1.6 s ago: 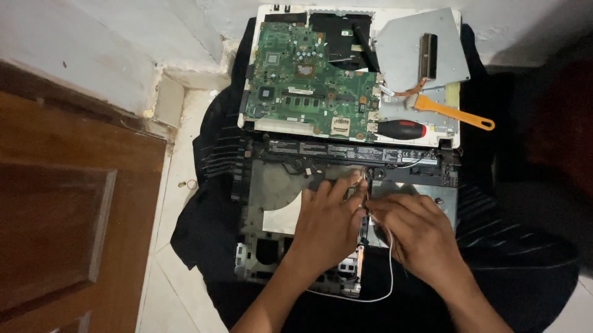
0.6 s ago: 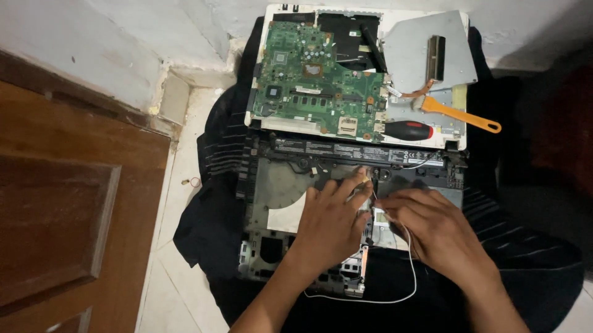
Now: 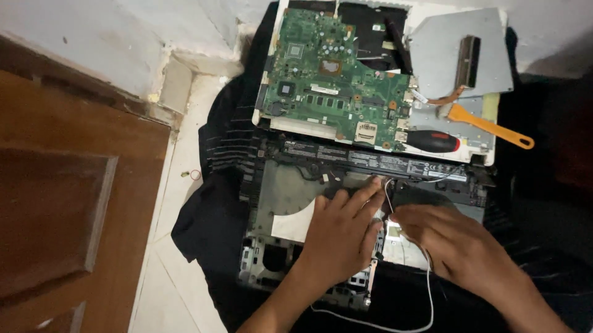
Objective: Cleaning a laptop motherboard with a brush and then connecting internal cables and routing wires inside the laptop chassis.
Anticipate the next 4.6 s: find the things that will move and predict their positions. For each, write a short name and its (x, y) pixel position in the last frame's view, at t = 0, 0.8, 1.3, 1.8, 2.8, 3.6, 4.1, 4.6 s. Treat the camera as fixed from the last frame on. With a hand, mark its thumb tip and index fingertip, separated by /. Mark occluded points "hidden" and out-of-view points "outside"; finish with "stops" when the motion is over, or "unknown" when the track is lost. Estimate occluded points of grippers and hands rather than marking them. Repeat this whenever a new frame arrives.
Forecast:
thin white antenna wire: (428, 270) (401, 245) (401, 242) (401, 242) (400, 244) (398, 243) (401, 245) (404, 246)
left hand: (377, 225)/(379, 192) (376, 222)/(379, 190) (353, 212)/(369, 187) (350, 212)/(364, 193) (360, 221)/(364, 197) (360, 219)/(367, 192) (360, 224)/(369, 185) (360, 226)/(369, 186)
right hand: (417, 248)/(403, 230) (401, 257)/(394, 235) (403, 254)/(395, 237) (403, 256)/(395, 237) (399, 255)/(395, 238) (398, 253)/(395, 238) (407, 254)/(401, 239) (413, 259)/(403, 238)

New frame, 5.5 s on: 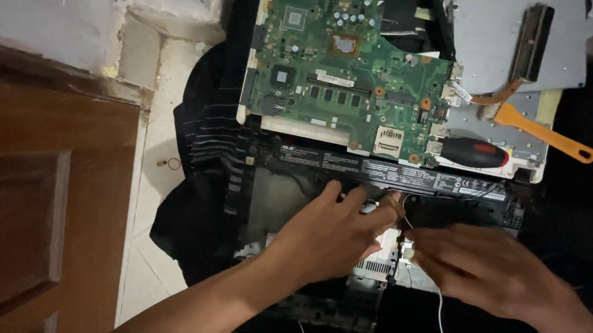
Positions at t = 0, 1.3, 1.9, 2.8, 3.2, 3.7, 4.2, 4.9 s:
thin white antenna wire: (426, 259) (404, 260) (406, 258) (410, 257) stops
left hand: (374, 241)/(394, 197) (361, 243)/(363, 229) (374, 242)/(384, 206) (380, 248)/(398, 200) (382, 252)/(398, 200) (381, 250)/(398, 198) (381, 256)/(396, 207) (383, 256)/(397, 204)
right hand: (426, 269)/(428, 262) (411, 287)/(404, 270) (414, 286)/(408, 268) (416, 280)/(406, 260) (416, 277)/(407, 258) (415, 271)/(410, 259) (413, 273)/(408, 260) (413, 272)/(412, 258)

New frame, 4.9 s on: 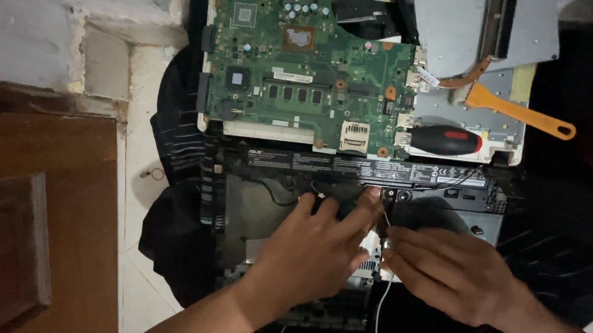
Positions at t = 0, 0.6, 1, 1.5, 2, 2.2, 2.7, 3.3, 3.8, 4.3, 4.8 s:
thin white antenna wire: (391, 253) (388, 261) (389, 261) (384, 259) (378, 267) (376, 268) (379, 277) (381, 262) (384, 234) (387, 233) (387, 229)
left hand: (362, 254)/(371, 200) (362, 253)/(369, 197) (363, 252)/(367, 193) (350, 243)/(373, 203) (387, 234)/(371, 203) (384, 232)/(371, 204) (373, 215)/(371, 210) (372, 254)/(380, 221) (384, 244)/(383, 228) (382, 251)/(384, 228) (379, 255)/(382, 216)
right hand: (393, 269)/(390, 255) (396, 259)/(390, 248) (402, 263)/(391, 248) (394, 278)/(386, 265) (375, 290)/(375, 282) (373, 286)/(366, 281) (437, 224)/(443, 206) (409, 220)/(414, 187) (422, 230)/(390, 200) (428, 224)/(402, 191) (431, 232)/(397, 203)

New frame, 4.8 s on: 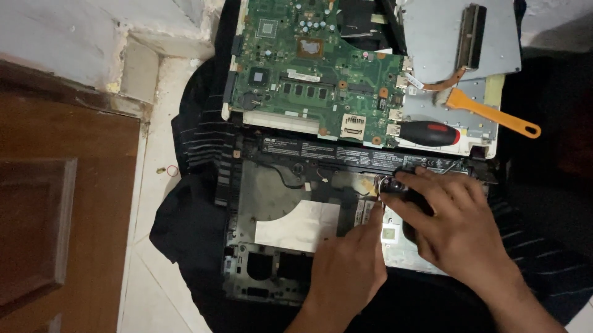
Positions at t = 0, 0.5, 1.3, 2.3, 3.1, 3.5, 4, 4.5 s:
thin white antenna wire: (381, 218) (380, 212) (378, 210) (379, 208) (375, 210) (366, 208) (360, 206) (356, 206)
left hand: (373, 243)/(376, 205) (376, 247)/(377, 197) (370, 246)/(371, 201) (364, 241)/(378, 211) (354, 229)/(371, 209) (346, 223)/(357, 208) (344, 219)/(353, 203) (342, 218)/(350, 207)
right hand: (420, 223)/(389, 194) (419, 227)/(384, 189) (407, 222)/(383, 185) (410, 217)/(378, 186) (401, 215)/(378, 186) (401, 214)/(384, 190) (403, 217)/(386, 193) (396, 232)/(384, 197)

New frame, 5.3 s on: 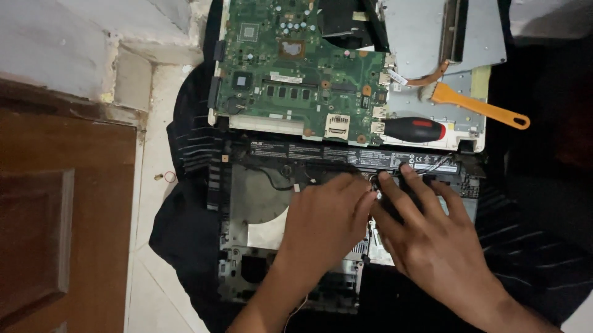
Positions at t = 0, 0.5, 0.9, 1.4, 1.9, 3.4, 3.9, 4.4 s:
thin white antenna wire: (334, 236) (325, 252) (324, 251) (324, 256) (332, 262) (337, 262) (340, 254) (342, 255)
left hand: (367, 195)/(364, 191) (366, 188)/(366, 184) (368, 183)/(368, 181) (369, 184)/(370, 180) (366, 186)/(367, 180) (366, 188)/(369, 181) (365, 185)/(370, 173) (365, 188)/(370, 178)
right hand: (386, 226)/(379, 201) (383, 227)/(377, 199) (386, 227)/(379, 201) (385, 227)/(380, 202) (386, 227)/(379, 199) (386, 227)/(377, 202) (403, 220)/(407, 187) (398, 220)/(404, 189)

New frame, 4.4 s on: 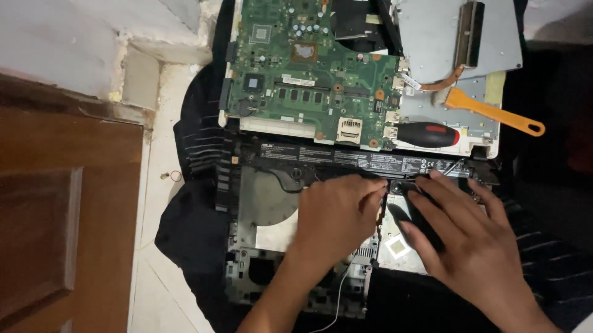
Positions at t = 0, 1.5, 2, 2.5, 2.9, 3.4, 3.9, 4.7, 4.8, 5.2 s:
thin white antenna wire: (352, 261) (362, 259) (397, 257) (379, 257) (386, 258) (382, 259) (386, 261) (371, 267) (370, 267) (376, 270)
left hand: (376, 193)/(382, 183) (369, 202)/(385, 191) (367, 200)/(384, 190) (367, 201)/(381, 188) (366, 214)/(382, 188) (367, 224)/(384, 189) (366, 226)/(384, 184) (368, 227)/(384, 188) (368, 229)/(384, 190) (373, 233)/(385, 184)
right hand: (409, 226)/(416, 195) (383, 306)/(376, 280) (412, 307)/(408, 282) (385, 309)/(381, 307) (398, 307)/(391, 303) (389, 312)/(383, 312) (395, 309)/(389, 306) (364, 318)/(363, 306) (360, 317)/(358, 298) (383, 323)/(380, 305)

